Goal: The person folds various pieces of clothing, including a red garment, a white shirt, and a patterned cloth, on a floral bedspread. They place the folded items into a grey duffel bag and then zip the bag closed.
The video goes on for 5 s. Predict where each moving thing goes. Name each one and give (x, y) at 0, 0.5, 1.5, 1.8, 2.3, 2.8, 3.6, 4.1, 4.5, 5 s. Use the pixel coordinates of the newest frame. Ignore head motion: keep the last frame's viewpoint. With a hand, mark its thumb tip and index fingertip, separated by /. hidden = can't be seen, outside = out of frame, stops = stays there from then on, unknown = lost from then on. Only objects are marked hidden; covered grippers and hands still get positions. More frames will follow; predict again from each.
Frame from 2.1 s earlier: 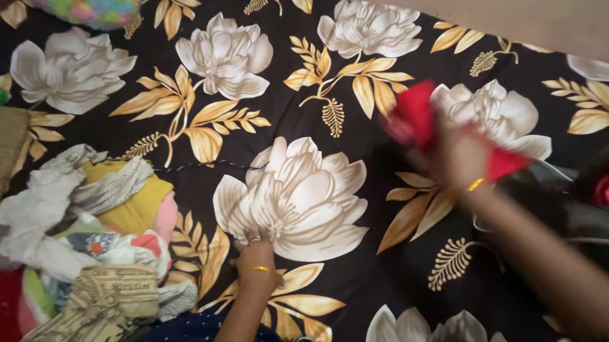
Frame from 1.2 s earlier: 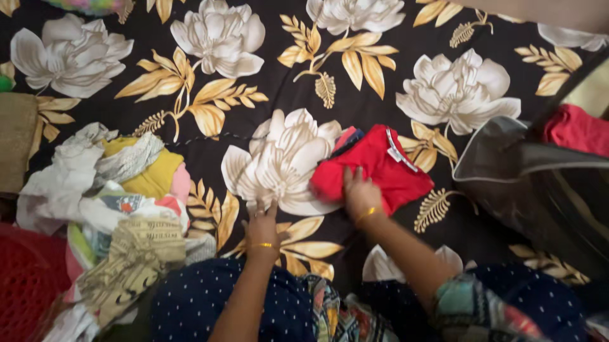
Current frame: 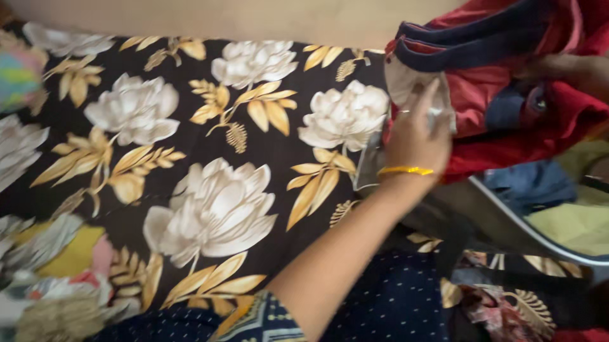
folded red clothes stack: (495, 85) (582, 118) (467, 181) (448, 174) (426, 138) stops
grey duffel bag: (504, 204) (504, 204) (504, 204) (515, 170) (491, 168) (495, 173) (416, 161) stops
yellow printed garment: (57, 321) (57, 321) (57, 321) (57, 321) (57, 321) (57, 321) (57, 321) (57, 321) outside outside
left hand: (439, 125)/(430, 87) (551, 158)/(533, 124) (461, 147)/(453, 154) (424, 175)/(404, 177) (436, 216)/(421, 188) (411, 195)/(406, 184) (302, 203)/(297, 184) (110, 325)/(53, 288) outside outside
right hand: (555, 83)/(554, 70) (552, 146)/(564, 133) (443, 216)/(424, 156) (439, 215)/(415, 153) (451, 195)/(433, 138) (504, 97)/(509, 94) (450, 137)/(458, 86) (317, 225)/(308, 193) (322, 240)/(315, 216) (319, 241)/(311, 219)

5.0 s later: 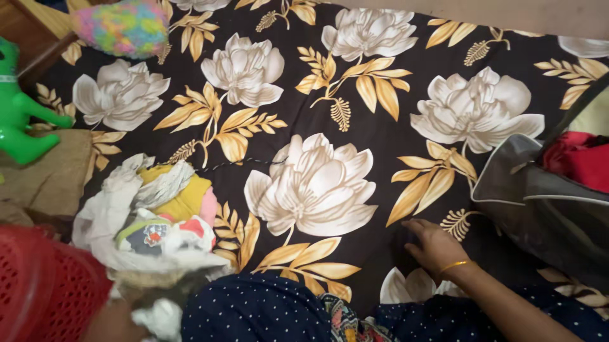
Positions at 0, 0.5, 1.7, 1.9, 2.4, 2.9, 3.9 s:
yellow printed garment: (147, 285) (305, 133) (351, 137) stops
white speckled shirt: (119, 252) (211, 244) (369, 196) (367, 199) (371, 206) (382, 191) (365, 187)
white garment with coral stripes: (171, 236) (171, 236) (171, 236) (171, 236) (171, 236) (171, 236) (179, 168)
olive green garment: (186, 285) (356, 151) (432, 192) stops
small off-white garment: (160, 318) (342, 188) (386, 248) stops
left hand: (136, 326)/(132, 289) (321, 186)/(327, 152) (356, 183)/(341, 142) (361, 219)/(339, 195) (376, 257)/(368, 249) (356, 244)/(352, 234) (168, 186)/(147, 173)
right hand: (408, 248)/(402, 221) (407, 238)/(406, 213) (400, 241)/(407, 199) (399, 233)/(407, 199) (405, 207)/(424, 173) (424, 208)/(428, 167) (377, 262)/(387, 203)

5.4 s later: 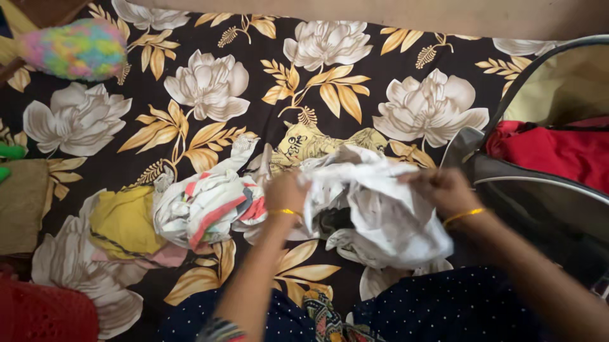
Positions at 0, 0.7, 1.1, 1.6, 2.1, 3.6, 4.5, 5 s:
white speckled shirt: (376, 204) (329, 180) (330, 182) (243, 153) (136, 195) (94, 248) stops
white garment with coral stripes: (211, 204) (211, 204) (211, 204) (211, 204) (211, 204) (181, 241) (201, 276) (201, 276)
olive green garment: (335, 220) (335, 220) (335, 220) (335, 220) (335, 220) (338, 213) (169, 233) (169, 233)
beige pants: hidden hidden hidden hidden hidden (348, 189) (337, 188) (337, 171)
small white cloth: hidden hidden hidden (334, 182) (324, 185) (306, 217) (201, 228) (128, 235)
small off-white garment: (354, 247) (354, 247) (354, 247) (354, 247) (354, 247) (320, 245) (167, 291) (167, 291)
left hand: (315, 182)/(302, 173) (240, 175)/(241, 155) (319, 223)/(324, 207) (246, 176)/(222, 159) (135, 207)/(112, 217) (235, 246)/(221, 188) (182, 207)/(131, 186) (333, 168)/(322, 136)
right hand: (413, 186)/(403, 184) (394, 171)/(392, 164) (386, 206)/(387, 198) (385, 183)/(377, 181) (328, 196)/(333, 169) (316, 239)/(325, 213) (344, 208)/(342, 198) (359, 130)/(356, 127)

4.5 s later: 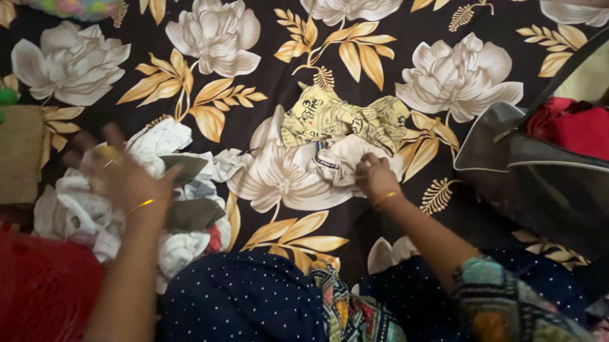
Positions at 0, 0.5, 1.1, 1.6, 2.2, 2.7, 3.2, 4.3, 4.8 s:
beige pants: (352, 161) (363, 147) (380, 117) (399, 138) (408, 5) (333, 182) (327, 186) (344, 193) (312, 187)
small white cloth: (210, 198) (126, 200) stops
left hand: (186, 175)/(128, 149) (356, 142)/(345, 103) (413, 29)/outside (343, 131)/(334, 122) (237, 35)/(234, 37) (355, 272)/(356, 224) (382, 260)/(371, 251) (372, 295)/(372, 280) (373, 293)/(373, 273)
right hand: (358, 183)/(356, 173) (395, 100)/(392, 96) (433, 60)/(421, 32) outside/(449, 0) outside (367, 250)/(358, 239) (397, 183)/(385, 190) (419, 152)/(409, 156) (309, 184)/(298, 154)

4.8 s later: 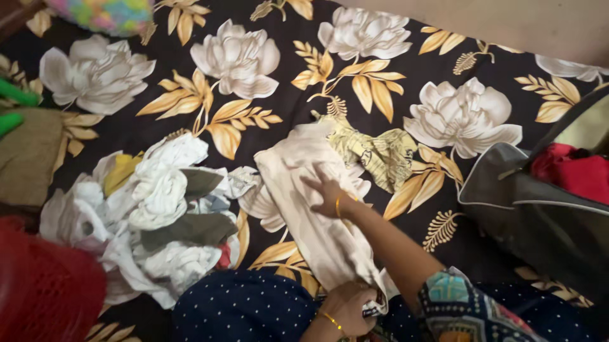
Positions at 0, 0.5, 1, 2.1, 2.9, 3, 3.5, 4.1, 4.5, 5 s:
beige pants: (322, 209) (325, 203) (324, 211) (352, 255) (322, 220) (320, 220) (324, 218) (353, 242) (336, 227) (345, 227)
left hand: (374, 320)/(375, 299) (379, 303)/(380, 286) (386, 300)/(377, 295) (332, 223)/(328, 205) (276, 203)/(303, 211) (275, 205)/(297, 213) (306, 224)/(291, 201) (369, 298)/(363, 249) (315, 241)/(308, 235) (317, 239)/(308, 237)
right hand: (318, 206)/(310, 177) (373, 235)/(374, 216) (389, 272)/(392, 248) outside/(404, 327) (333, 174)/(322, 178) (342, 175)/(334, 174) (360, 245)/(367, 247) (400, 249)/(393, 247) (383, 213)/(382, 214) (351, 226)/(352, 223)

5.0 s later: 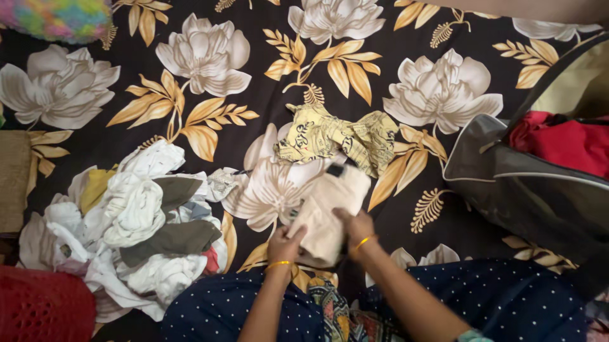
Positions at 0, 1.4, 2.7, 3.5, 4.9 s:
yellow printed garment: (338, 136) (340, 127) (413, 108) (359, 209) (326, 203)
beige pants: (330, 214) (403, 215) stops
left hand: (303, 228)/(296, 227) (340, 183)/(332, 165) (309, 141)/(308, 113) (292, 195)/(282, 192) (301, 209)/(291, 193)
right hand: (336, 212)/(337, 209) (385, 138)/(381, 127) (522, 73)/(520, 58) (433, 240)/(430, 220) (366, 196)/(378, 181)

